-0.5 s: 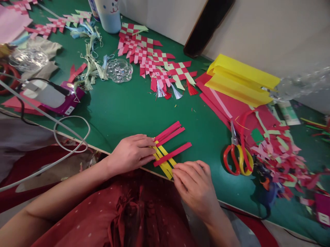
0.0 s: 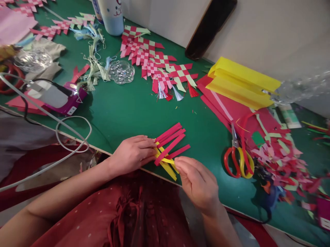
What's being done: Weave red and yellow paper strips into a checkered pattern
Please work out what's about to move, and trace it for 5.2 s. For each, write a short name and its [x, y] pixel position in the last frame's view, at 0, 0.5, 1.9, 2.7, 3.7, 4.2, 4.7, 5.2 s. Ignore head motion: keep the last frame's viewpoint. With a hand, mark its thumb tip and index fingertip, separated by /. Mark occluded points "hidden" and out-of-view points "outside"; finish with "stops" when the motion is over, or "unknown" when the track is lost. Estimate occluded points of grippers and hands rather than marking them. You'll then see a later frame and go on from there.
folded red paper strip: [171, 148] [170, 148] [173, 158] [171, 144] [172, 143] [173, 143] [173, 144] [173, 147]
left hand: [157, 157]/[158, 154] [156, 156]/[157, 154] [154, 160]/[158, 151] [155, 155]/[157, 152] [155, 155]/[156, 155] [157, 154]/[159, 151] [157, 153]/[159, 148] [156, 153]/[161, 145]
right hand: [179, 167]/[173, 163] [182, 143]/[175, 138] [179, 159]/[176, 156] [179, 144]/[172, 142] [181, 141]/[182, 131] [183, 138]/[183, 138] [181, 140]/[183, 133] [185, 145]/[185, 147]

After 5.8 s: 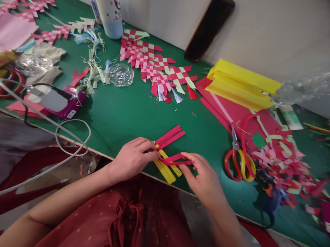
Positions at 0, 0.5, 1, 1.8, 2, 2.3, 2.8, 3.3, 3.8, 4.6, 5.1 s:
folded red paper strip: [174, 159] [151, 182] [151, 182] [173, 173] [177, 145] [179, 145] [160, 183] [177, 152] [160, 183] [179, 170] [179, 147]
right hand: [183, 163]/[183, 156] [176, 166]/[176, 167] [177, 166]/[174, 164] [175, 165]/[178, 159] [179, 161]/[181, 161] [182, 171]/[183, 163] [185, 153]/[185, 150] [181, 162]/[180, 163] [184, 153]/[182, 153] [177, 148]/[169, 149] [186, 162]/[177, 160]

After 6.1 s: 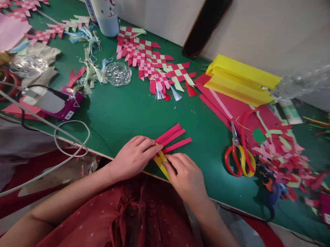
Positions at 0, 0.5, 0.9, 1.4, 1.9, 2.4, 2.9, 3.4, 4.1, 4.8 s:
left hand: [152, 153]/[161, 147] [151, 155]/[163, 153] [155, 160]/[163, 155] [152, 185]/[165, 158] [144, 185]/[167, 160] [146, 184]/[166, 160] [145, 184]/[166, 159] [144, 183]/[165, 159] [152, 186]/[163, 170] [157, 192]/[168, 170]
right hand: [166, 161]/[165, 158] [173, 157]/[169, 148] [174, 157]/[169, 147] [175, 157]/[170, 147] [171, 162]/[166, 156] [169, 150]/[167, 149] [169, 149]/[167, 144] [161, 134]/[157, 121] [161, 135]/[158, 121] [179, 127]/[178, 114]

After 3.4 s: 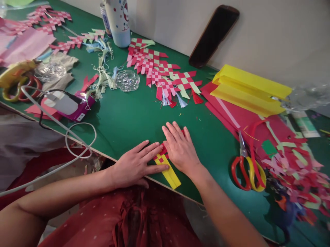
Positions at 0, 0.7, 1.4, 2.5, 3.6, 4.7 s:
left hand: [145, 188]/[168, 166] [154, 192]/[165, 177] [159, 199]/[171, 176] [154, 161]/[155, 147] [148, 161]/[152, 153] [153, 156]/[159, 149]
right hand: [165, 140]/[162, 127] [165, 140]/[162, 127] [184, 134]/[183, 120] [160, 174]/[161, 146] stops

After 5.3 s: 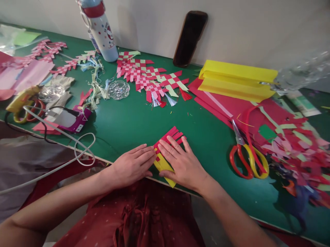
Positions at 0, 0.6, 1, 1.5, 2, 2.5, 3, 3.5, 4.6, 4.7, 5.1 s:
left hand: [153, 174]/[156, 158] [151, 175]/[158, 161] [151, 174]/[161, 164] [151, 175]/[160, 165] [151, 175]/[160, 166] [150, 172]/[161, 166] [145, 184]/[160, 164] [143, 182]/[155, 165] [139, 180]/[156, 167] [138, 179]/[155, 167] [141, 176]/[150, 164]
right hand: [159, 173]/[158, 145] [166, 163]/[165, 158] [172, 159]/[165, 154] [171, 158]/[164, 153] [165, 160]/[164, 155] [158, 158]/[161, 157] [164, 165]/[162, 163] [163, 173]/[160, 169] [161, 169]/[163, 161] stops

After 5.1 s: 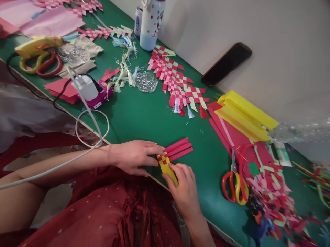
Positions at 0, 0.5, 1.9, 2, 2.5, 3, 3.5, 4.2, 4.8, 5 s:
left hand: [149, 175]/[159, 166] [149, 185]/[163, 166] [143, 184]/[164, 167] [142, 184]/[164, 167] [142, 184]/[164, 168] [142, 182]/[164, 168] [141, 179]/[163, 167] [145, 176]/[162, 159] [143, 175]/[158, 162] [144, 172]/[161, 159]
right hand: [165, 174]/[168, 165] [166, 173]/[168, 165] [172, 167]/[170, 167] [172, 167]/[170, 167] [171, 171]/[168, 167] [170, 171]/[167, 169] [170, 169]/[169, 162] [168, 175]/[169, 172] stops

